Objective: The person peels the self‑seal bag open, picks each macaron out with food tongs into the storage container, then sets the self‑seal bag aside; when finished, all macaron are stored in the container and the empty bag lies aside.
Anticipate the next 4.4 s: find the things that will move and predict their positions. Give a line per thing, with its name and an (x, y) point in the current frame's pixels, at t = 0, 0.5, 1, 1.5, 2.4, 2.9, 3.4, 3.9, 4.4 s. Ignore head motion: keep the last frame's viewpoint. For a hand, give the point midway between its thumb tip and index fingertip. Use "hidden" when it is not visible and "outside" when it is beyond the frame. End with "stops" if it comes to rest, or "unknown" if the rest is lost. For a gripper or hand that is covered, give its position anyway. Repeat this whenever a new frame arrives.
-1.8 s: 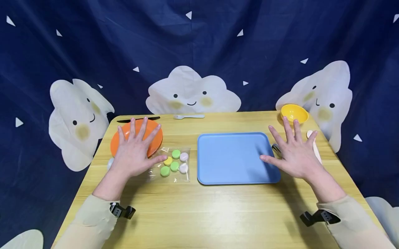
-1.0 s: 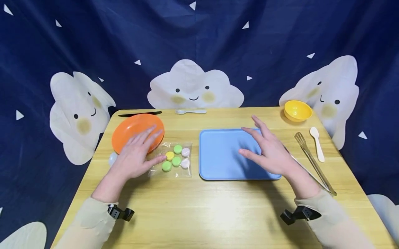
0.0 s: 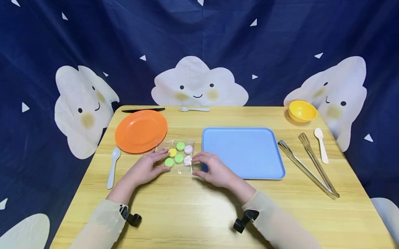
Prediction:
right hand: (191, 168) (184, 172) (184, 173) (185, 172) (185, 169) (194, 162) (186, 160) (192, 157) (188, 153)

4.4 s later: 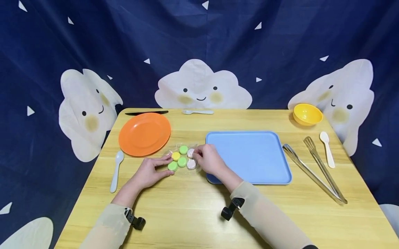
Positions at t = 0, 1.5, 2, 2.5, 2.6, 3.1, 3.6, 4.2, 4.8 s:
left hand: (171, 167) (172, 167) (170, 160) (168, 163) (168, 163) (173, 159) (175, 159) (172, 155) (170, 154)
right hand: (192, 156) (204, 151) (199, 160) (200, 161) (202, 161) (215, 159) (242, 157) (253, 157) (268, 158)

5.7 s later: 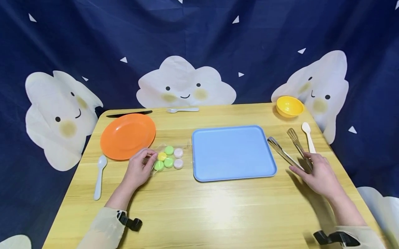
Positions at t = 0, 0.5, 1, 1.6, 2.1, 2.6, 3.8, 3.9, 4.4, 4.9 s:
metal food tongs: (300, 160) (300, 160) (291, 155) (250, 154) (233, 156) (220, 157) (215, 155) (212, 154) (205, 154) (212, 153)
right hand: (299, 160) (300, 162) (288, 156) (248, 157) (230, 158) (215, 159) (209, 157) (206, 156) (201, 157) (207, 155)

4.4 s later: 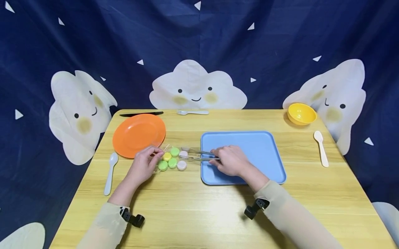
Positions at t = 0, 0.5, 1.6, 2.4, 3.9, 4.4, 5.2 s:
metal food tongs: (214, 156) (221, 156) (251, 150) (226, 156) (223, 160) (220, 162) (211, 164)
pale pink macaron: (183, 154) (189, 154) (221, 142) stops
right hand: (209, 160) (216, 158) (247, 151) (220, 157) (218, 161) (216, 165) (207, 167)

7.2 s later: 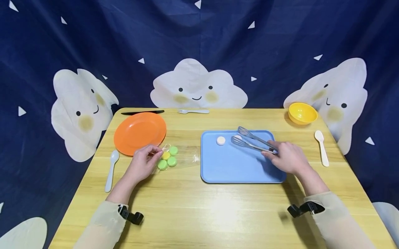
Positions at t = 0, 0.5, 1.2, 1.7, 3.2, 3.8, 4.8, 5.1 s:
metal food tongs: (266, 147) (237, 150) (217, 154) (208, 152) (219, 155) (243, 152) (283, 153) (282, 151)
green macaron: (173, 150) (173, 150) (173, 150) (173, 150) (186, 151) (209, 144) (253, 139) (252, 141)
right hand: (264, 151) (235, 152) (211, 157) (203, 155) (215, 158) (241, 157) (281, 155) (279, 155)

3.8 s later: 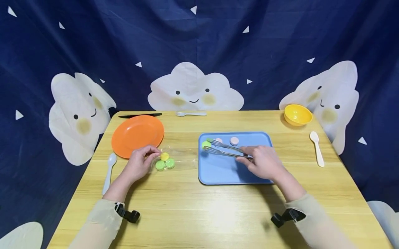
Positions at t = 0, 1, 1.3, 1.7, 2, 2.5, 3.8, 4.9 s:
metal food tongs: (240, 153) (279, 154) (278, 151) (244, 156) (230, 157) (214, 155) (211, 163) (253, 164)
green macaron: (206, 145) (249, 141) stops
green macaron: (170, 163) (170, 163) (170, 163) (170, 163) (170, 163) (170, 163) (179, 162) (220, 156)
right hand: (238, 158) (277, 155) (275, 155) (242, 159) (227, 160) (210, 159) (208, 166) (251, 170)

